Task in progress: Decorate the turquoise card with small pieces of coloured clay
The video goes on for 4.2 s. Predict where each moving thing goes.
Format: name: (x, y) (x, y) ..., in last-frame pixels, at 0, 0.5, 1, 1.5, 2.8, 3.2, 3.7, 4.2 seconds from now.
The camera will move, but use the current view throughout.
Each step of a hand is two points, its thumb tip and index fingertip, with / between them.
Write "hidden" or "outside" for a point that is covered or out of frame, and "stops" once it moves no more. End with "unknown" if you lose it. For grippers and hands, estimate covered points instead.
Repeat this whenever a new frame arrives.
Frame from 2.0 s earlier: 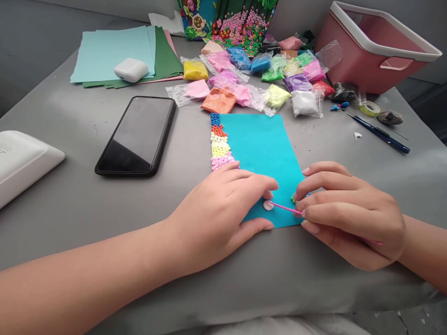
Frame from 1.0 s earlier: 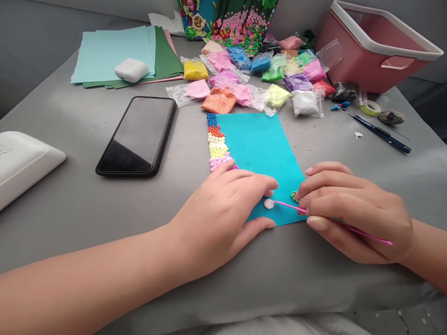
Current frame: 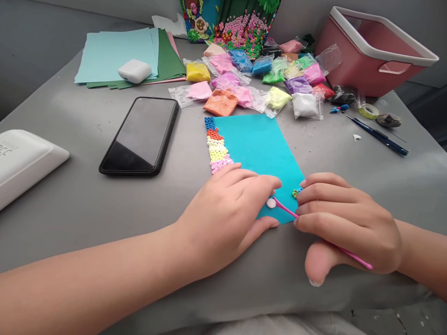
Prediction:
pink sculpting tool: (321, 234) (312, 248) (313, 251) (312, 254) (325, 226) (302, 217) (326, 217) (331, 207)
left hand: (274, 216)/(277, 194) (274, 216)/(277, 194) (274, 215)/(277, 192) (275, 216)/(277, 195) (261, 220)/(276, 194) (260, 220)/(276, 197) (263, 218)/(278, 191) (260, 212)/(280, 210)
right hand: (308, 277)/(310, 239) (283, 278)/(294, 241) (282, 286)/(295, 242) (279, 290)/(291, 245) (311, 228)/(309, 237) (316, 226)/(311, 235) (317, 217)/(311, 226) (318, 206)/(305, 210)

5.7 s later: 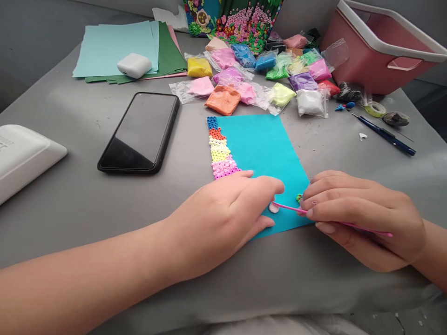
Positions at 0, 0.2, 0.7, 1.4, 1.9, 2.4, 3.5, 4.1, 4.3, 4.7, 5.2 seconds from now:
pink sculpting tool: (332, 221) (334, 222) (328, 226) (330, 231) (330, 227) (341, 208) (315, 190) (313, 191) (313, 191) (376, 152) (363, 155)
left hand: (265, 212)/(280, 200) (266, 214)/(275, 199) (270, 211)/(278, 196) (268, 213)/(279, 192) (267, 214)/(278, 193) (266, 214)/(279, 192) (267, 215)/(281, 198) (267, 216)/(278, 203) (269, 215)/(279, 201) (270, 216)/(282, 208) (280, 243)/(283, 199)
right hand: (321, 223)/(313, 232) (322, 224)/(314, 234) (320, 227)/(314, 238) (323, 232)/(316, 245) (320, 226)/(310, 237) (324, 214)/(314, 220) (313, 192)/(311, 200) (311, 191)/(307, 199) (311, 191)/(307, 200) (356, 124)/(362, 153) unknown

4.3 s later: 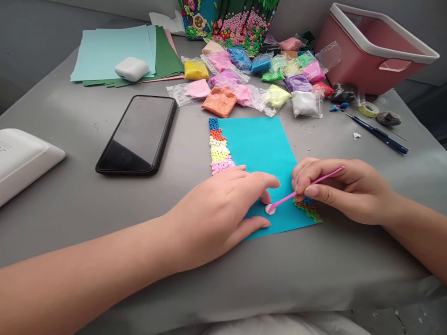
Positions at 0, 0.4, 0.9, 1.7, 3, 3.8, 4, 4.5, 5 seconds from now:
pink sculpting tool: (305, 189) (363, 151) (349, 157) stops
bag of bright pink clay: (242, 95) (242, 95) (242, 95) (259, 66) (302, 56) (294, 70) stops
bag of light pink clay: (197, 89) (197, 89) (197, 89) (197, 89) (197, 89) (193, 67) (223, 40) (290, 107) (294, 103)
left hand: (264, 213)/(274, 199) (266, 214)/(277, 207) (276, 240)/(279, 197) (284, 244)/(279, 219) (205, 46)/(193, 44) (201, 82)/(178, 72) (234, 63)/(206, 73) (255, 120)/(249, 116) (258, 132)/(226, 108)
right hand: (304, 189)/(301, 197) (347, 124)/(353, 152) unknown

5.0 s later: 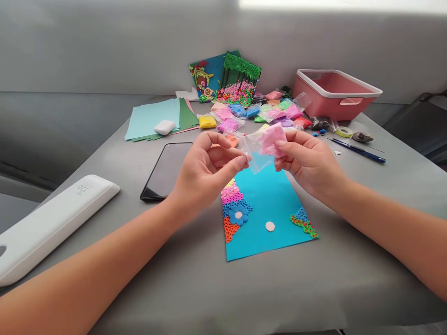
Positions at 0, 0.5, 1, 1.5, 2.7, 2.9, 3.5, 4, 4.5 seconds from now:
bag of light pink clay: (270, 140) (270, 141) (270, 142) (267, 145) (247, 166) (250, 167) (253, 166) (245, 155) (244, 158)
left hand: (250, 160)/(230, 149) (247, 163)/(223, 154) (248, 164)/(224, 153) (248, 164)/(225, 154) (254, 181)/(250, 192) (254, 178)/(250, 189) (255, 179)/(250, 192) (252, 163)/(244, 137) (249, 160)/(245, 150)
right hand: (272, 143)/(276, 143) (273, 144)/(273, 143) (273, 143)/(273, 143) (271, 146)/(271, 144) (260, 179)/(260, 188) (257, 176)/(262, 188) (258, 174)/(259, 174) (260, 156)/(270, 154) (261, 163)/(256, 156)

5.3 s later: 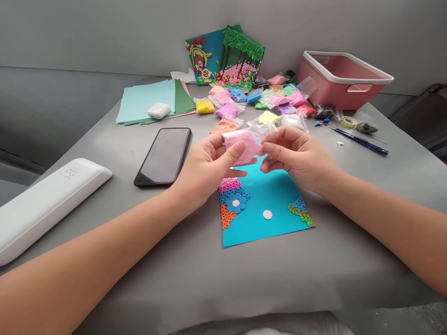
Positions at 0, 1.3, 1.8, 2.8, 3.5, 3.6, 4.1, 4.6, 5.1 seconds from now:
bag of light pink clay: (243, 147) (246, 153) (245, 159) (244, 155) (242, 153) (242, 154) (243, 163) (246, 156) (232, 146)
left hand: (252, 140)/(248, 140) (258, 148)/(250, 139) (269, 154)/(247, 148) (266, 160)/(257, 153) (264, 155)/(256, 149) (264, 157)/(254, 149) (271, 153)/(254, 150) (266, 147)/(258, 147) (249, 128)/(238, 138)
right hand: (261, 146)/(264, 146) (264, 150)/(267, 162) (259, 163)/(263, 173) (259, 164)/(264, 173) (264, 158)/(264, 162) (262, 163)/(260, 161) (260, 168)/(256, 168) (274, 148)/(271, 156) (280, 124)/(275, 127)

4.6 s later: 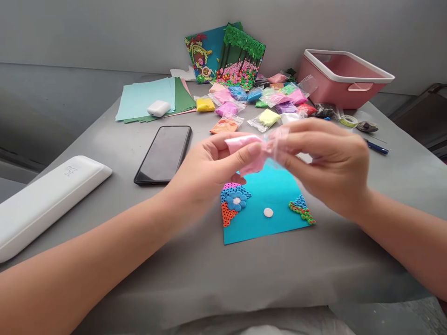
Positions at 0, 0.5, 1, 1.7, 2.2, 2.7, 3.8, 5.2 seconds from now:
bag of light pink clay: (248, 154) (233, 144) (239, 149) (257, 163) (260, 174) (260, 178) (223, 114) (223, 114)
small piece of pink clay: hidden (288, 128) (280, 134) hidden hidden hidden (261, 163) (275, 168)
left hand: (268, 145)/(259, 145) (251, 125)/(239, 136) (254, 135)/(241, 141) (276, 160)/(265, 156) (268, 142)/(254, 157) (259, 156)/(254, 162) (281, 153)/(272, 158) (291, 187)/(268, 172)
right hand: (276, 146)/(273, 153) (281, 122)/(276, 125) (278, 120)/(267, 130) (268, 141)/(277, 152) (267, 151)/(275, 159) (261, 163)/(267, 159) (262, 161)/(260, 161) (281, 180)/(268, 177)

